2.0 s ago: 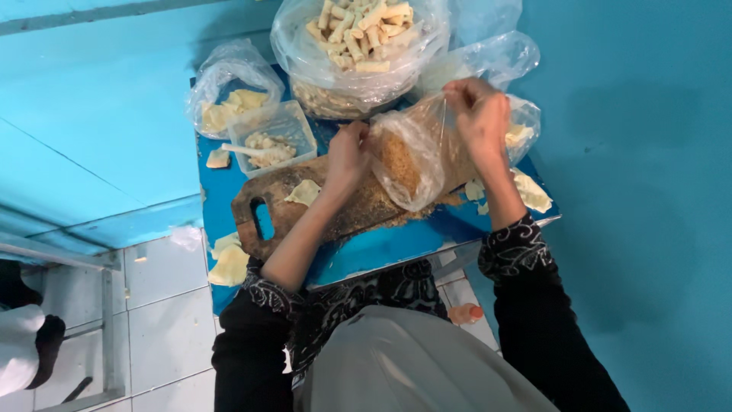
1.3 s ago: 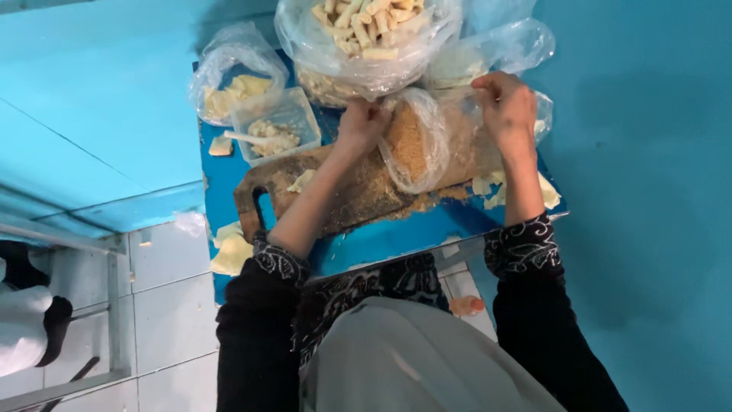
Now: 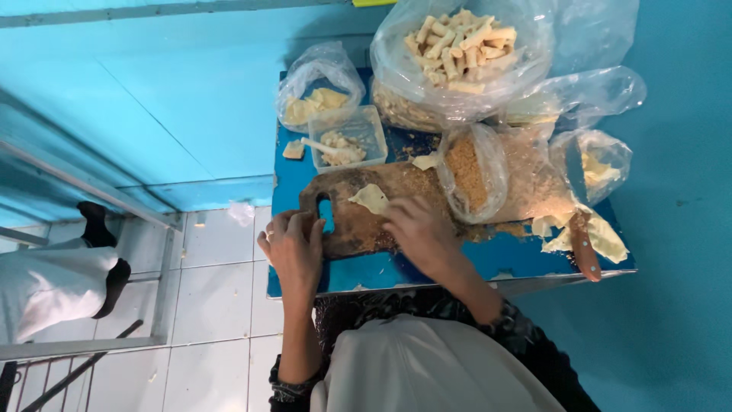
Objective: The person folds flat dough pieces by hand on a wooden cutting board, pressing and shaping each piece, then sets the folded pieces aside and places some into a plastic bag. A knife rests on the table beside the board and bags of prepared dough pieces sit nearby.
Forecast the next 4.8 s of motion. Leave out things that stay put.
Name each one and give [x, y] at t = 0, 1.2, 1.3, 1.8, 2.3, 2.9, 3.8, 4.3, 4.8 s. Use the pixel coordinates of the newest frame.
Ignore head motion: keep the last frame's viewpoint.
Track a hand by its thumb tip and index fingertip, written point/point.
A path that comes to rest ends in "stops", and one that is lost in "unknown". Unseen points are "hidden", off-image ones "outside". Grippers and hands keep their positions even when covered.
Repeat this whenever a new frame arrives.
wooden cutting board: [383, 212] [383, 212] [383, 212] [383, 212] [376, 208] [376, 203] [366, 227] [342, 229] [388, 207]
knife with wooden handle: [579, 217] [579, 217] [579, 217] [579, 217] [569, 209] [576, 207] [598, 233] [469, 231] [416, 234]
flat yellow dough piece: [369, 198] [287, 257] [289, 258] [301, 262] stops
small pale dough scrap: [424, 161] [424, 161] [424, 161] [424, 161] [424, 161] [424, 161] [418, 169] [387, 161] [423, 146]
left hand: [322, 222]/[309, 218] [287, 265]/[282, 258] [282, 267]/[279, 259] [263, 249]/[262, 237] [304, 222]/[280, 219] [309, 197]/[285, 193] [295, 214]/[295, 194] [256, 233]/[252, 209] [317, 201]/[310, 174]
right hand: [392, 228]/[388, 212] [312, 265]/[288, 248] [315, 265]/[287, 249] [419, 236]/[419, 223] [558, 245]/[581, 221] [572, 233]/[603, 212] [591, 279]/[610, 258] [492, 271]/[501, 240] [451, 277]/[456, 247]

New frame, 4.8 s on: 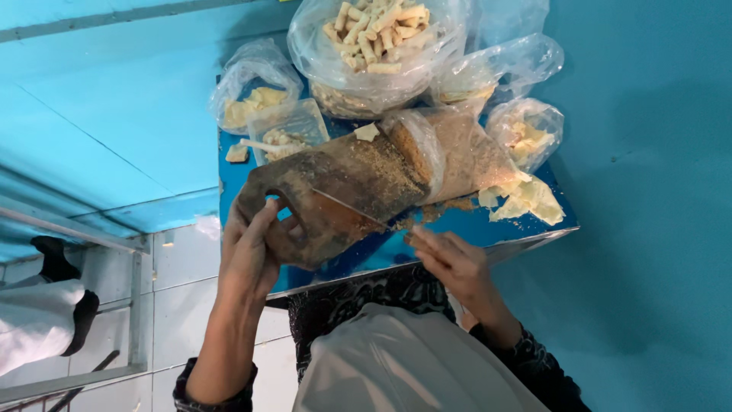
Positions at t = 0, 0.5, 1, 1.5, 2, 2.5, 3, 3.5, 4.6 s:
wooden cutting board: [332, 197] [329, 196] [333, 195] [316, 202] [272, 237] [299, 223] [293, 183] [281, 158] [264, 220]
knife with wooden handle: [372, 221] [392, 211] [379, 206] [421, 196] [421, 201] [418, 159] [444, 190] [368, 258] [406, 217]
small pale dough scrap: [366, 133] [369, 137] [382, 129] [350, 141] stops
left hand: [270, 202]/[261, 176] [271, 193]/[259, 164] [275, 189]/[265, 156] [255, 193]/[251, 159] [187, 237]/[177, 197] [219, 215]/[226, 187] [205, 170]/[215, 145] [179, 150]/[188, 121] [171, 215]/[179, 185]
right hand: [416, 259]/[415, 228] [418, 242]/[416, 220] [417, 249]/[419, 224] [434, 235]/[434, 209] [428, 232]/[441, 200] [430, 184]/[440, 178] [480, 232]/[481, 219] [410, 277]/[408, 266] [447, 241]/[445, 236]

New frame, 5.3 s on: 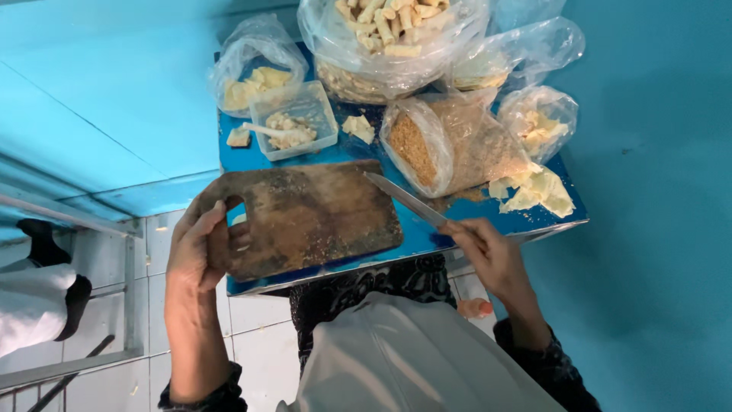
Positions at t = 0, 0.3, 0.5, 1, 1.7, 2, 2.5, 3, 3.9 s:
wooden cutting board: [309, 217] [317, 204] [319, 201] [317, 200] [341, 194] [346, 195] [375, 199] stops
knife with wooden handle: [417, 206] [490, 202] [575, 183] [529, 137] [523, 180] stops
plastic bag of brown crumbs: [446, 143] [446, 143] [446, 143] [446, 143] [445, 135] [447, 134] [455, 131] [451, 133] [459, 139]
left hand: [217, 206]/[225, 181] [231, 193]/[235, 177] [235, 188]/[232, 172] [244, 190]/[231, 167] [273, 183]/[259, 160] [283, 186]/[261, 165] [302, 196]/[294, 200] [267, 251]/[246, 229] [288, 232]/[286, 217]
right hand: [463, 233]/[458, 222] [528, 245]/[528, 233] [570, 229]/[579, 224] [500, 187]/[519, 163] [477, 144]/[487, 138] [480, 145]/[489, 141] [482, 147]/[491, 149] [479, 164]/[484, 143] [305, 214]/[302, 205]

